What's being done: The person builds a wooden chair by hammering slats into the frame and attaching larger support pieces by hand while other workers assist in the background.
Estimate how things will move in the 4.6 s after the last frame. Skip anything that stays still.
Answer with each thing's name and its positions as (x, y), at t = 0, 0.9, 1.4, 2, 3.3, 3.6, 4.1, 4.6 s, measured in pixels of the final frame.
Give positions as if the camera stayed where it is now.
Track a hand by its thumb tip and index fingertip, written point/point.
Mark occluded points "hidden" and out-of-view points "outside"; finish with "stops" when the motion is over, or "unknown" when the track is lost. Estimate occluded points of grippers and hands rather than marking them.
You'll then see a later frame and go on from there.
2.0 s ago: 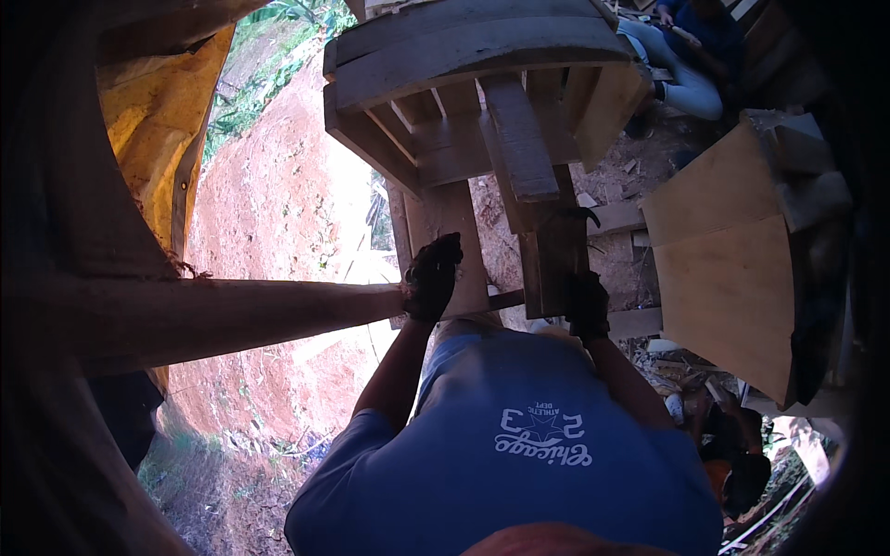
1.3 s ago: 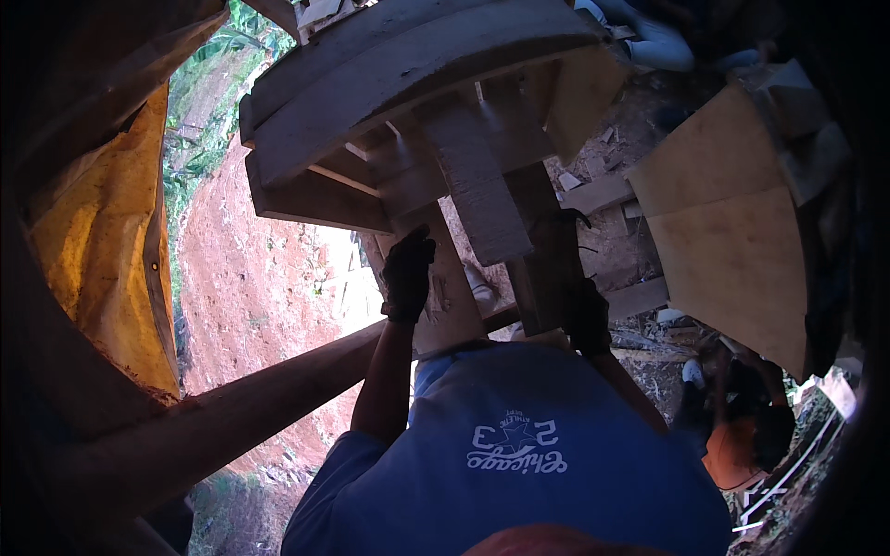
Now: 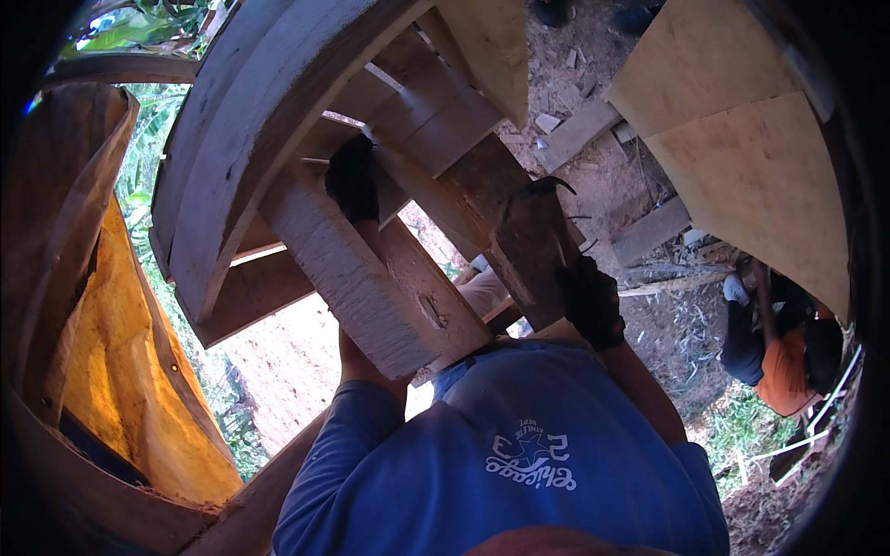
claw hammer with wooden handle: (559, 227) (561, 223) (561, 223) (562, 224) (432, 158) (396, 167) stops
left hand: (362, 149)/(361, 138) (370, 158)/(368, 148) (372, 165)/(369, 155) (369, 166)/(365, 155) (394, 143)/(383, 134) (395, 141)/(387, 134) stops
right hand: (561, 275)/(575, 271) (564, 283)/(565, 271) (564, 285)/(565, 272) (565, 282)/(566, 275) (492, 238)/(491, 202) (416, 193)/(407, 162) stops

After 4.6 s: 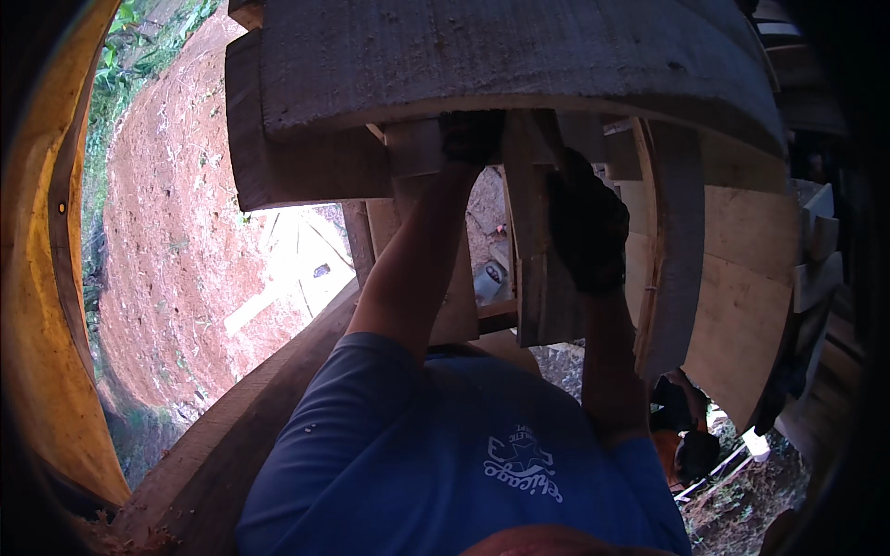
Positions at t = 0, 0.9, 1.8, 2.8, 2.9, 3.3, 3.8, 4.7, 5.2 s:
claw hammer with wooden handle: (551, 136) (566, 136) (551, 141) (563, 139) (570, 165) (560, 194) (547, 194) (543, 191) (542, 189)
left hand: (504, 101)/(493, 88) (495, 111)/(483, 91) (502, 104)/(489, 90) (498, 109)/(485, 90) (501, 105)/(492, 89) (516, 113)/(465, 68) (510, 119)/(470, 74) (503, 111)/(463, 67) (516, 129)/(473, 69)
right hand: (556, 174)/(568, 147) (559, 175)/(575, 145) (558, 182)/(568, 155) (552, 201)/(573, 184) (544, 220)/(571, 211) (512, 247)/(561, 237) (508, 265)/(540, 237) (506, 262)/(529, 233) (515, 253)/(548, 223)

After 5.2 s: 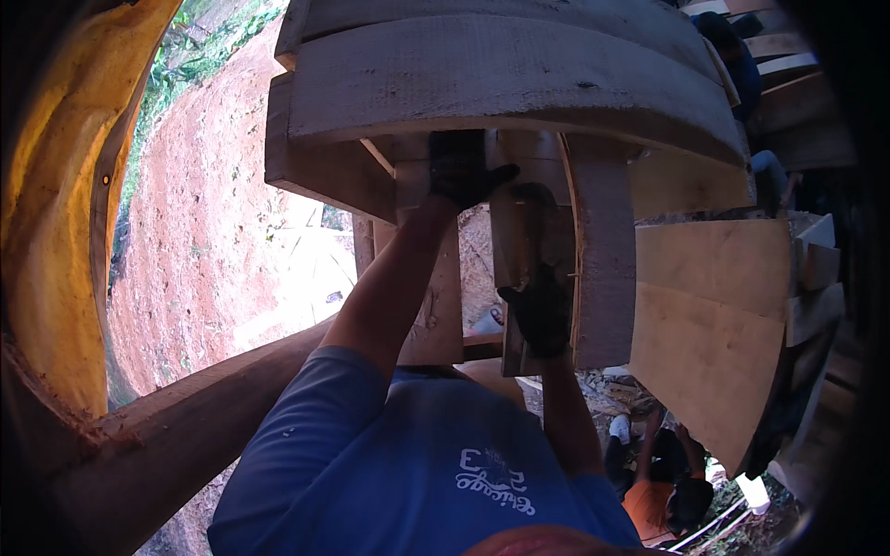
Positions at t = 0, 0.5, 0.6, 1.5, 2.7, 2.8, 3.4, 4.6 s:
claw hammer with wooden handle: (535, 229) (531, 169) (522, 168) (534, 165) (517, 166) (520, 162) (525, 163) (551, 161)
right hand: (505, 287)/(541, 262) (536, 240)/(561, 202) (524, 218)/(543, 180) (531, 213)/(545, 171) (531, 211)/(538, 170) (530, 208)/(539, 165) (552, 209)/(550, 179) (538, 210)/(548, 208)

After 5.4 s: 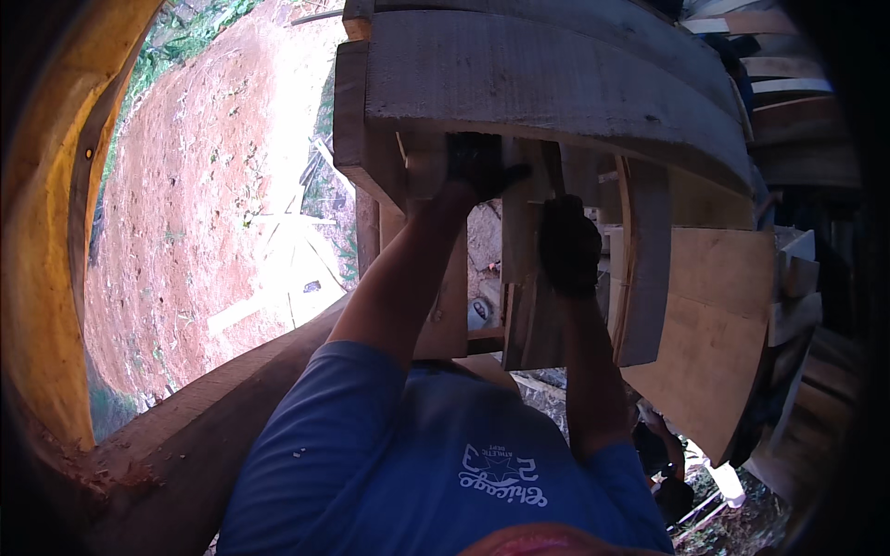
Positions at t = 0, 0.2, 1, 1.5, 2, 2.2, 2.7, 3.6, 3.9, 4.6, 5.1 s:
claw hammer with wooden handle: (553, 167) (544, 173) (570, 159) (541, 162) (543, 169) (562, 163) (532, 161) (557, 157) (553, 156) (570, 158) (536, 164)
left hand: (528, 169)/(493, 118) (533, 170)/(496, 113) (528, 170)/(496, 118) (530, 171)/(496, 115) (529, 172)/(496, 120) (528, 167)/(497, 113) (517, 228)/(498, 225) (518, 226)/(500, 232) (517, 225)/(504, 232) (521, 223)/(503, 240) (531, 236)/(510, 235)
right hand: (552, 205)/(561, 208) (551, 212)/(561, 216) (552, 189)/(564, 196) (548, 198)/(563, 203) (547, 203)/(558, 207) (556, 212)/(567, 216) (547, 215)/(556, 214) (556, 191)/(564, 199) (551, 191)/(557, 197) (558, 186)/(568, 194) (552, 203)/(564, 205)

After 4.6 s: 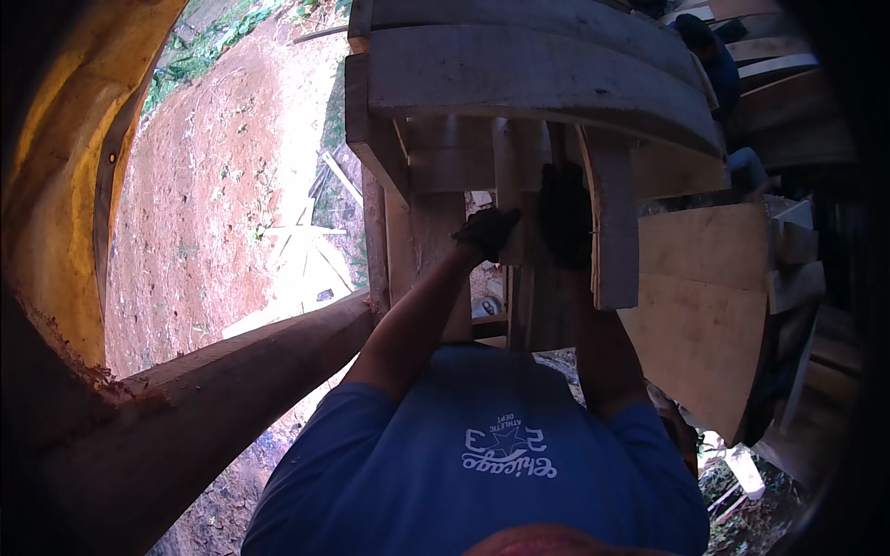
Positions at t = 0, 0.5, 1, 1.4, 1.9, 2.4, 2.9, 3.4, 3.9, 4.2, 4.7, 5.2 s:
claw hammer with wooden handle: (558, 146) (530, 157) (531, 152) (525, 170) (605, 359) (536, 419) (544, 399) (560, 388) (615, 326) (598, 280) hidden hidden
left hand: (519, 212)/(504, 231) (529, 225)/(510, 226) (517, 223)/(506, 223) (492, 240)/(504, 206) (513, 233)/(505, 210) (542, 241)/(554, 233) (542, 241)/(552, 233) (549, 241)/(549, 229) (479, 212)/(481, 207) (478, 184)/(477, 177) (507, 149)/(503, 145) (509, 151)/(504, 144)
right hand: (548, 173)/(559, 180) (547, 192)/(559, 194) (543, 191)/(554, 188) (542, 214)/(550, 203) (588, 385)/(586, 390) (526, 424)/(516, 434) (531, 405)/(525, 416) (547, 399)/(548, 409) (598, 352)/(595, 357) (586, 311)/(583, 307) (561, 294)/(563, 291) (565, 290)/(566, 290)

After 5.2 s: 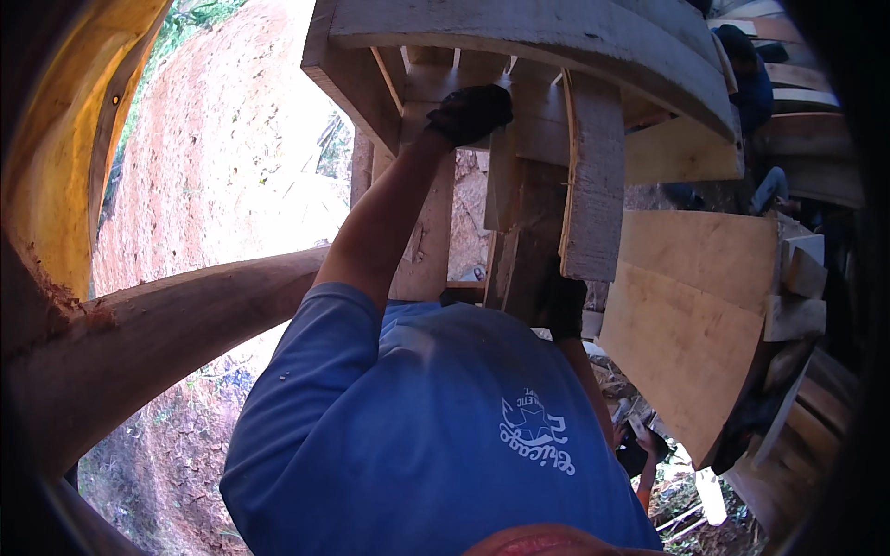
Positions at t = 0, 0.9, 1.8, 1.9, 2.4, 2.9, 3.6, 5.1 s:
left hand: (509, 117)/(506, 110) (503, 118)/(495, 112) (504, 127)/(503, 113) (503, 127)/(503, 116) (513, 132)/(509, 126) (511, 133)/(506, 130) (511, 136)/(512, 129) (500, 176)/(483, 151)
right hand: (551, 269)/(553, 270) (544, 281)/(549, 283) (550, 277)/(554, 271) (551, 273)/(556, 267) (547, 277)/(552, 274) (542, 217)/(543, 198) (541, 228)/(549, 207) (543, 263)/(549, 241)

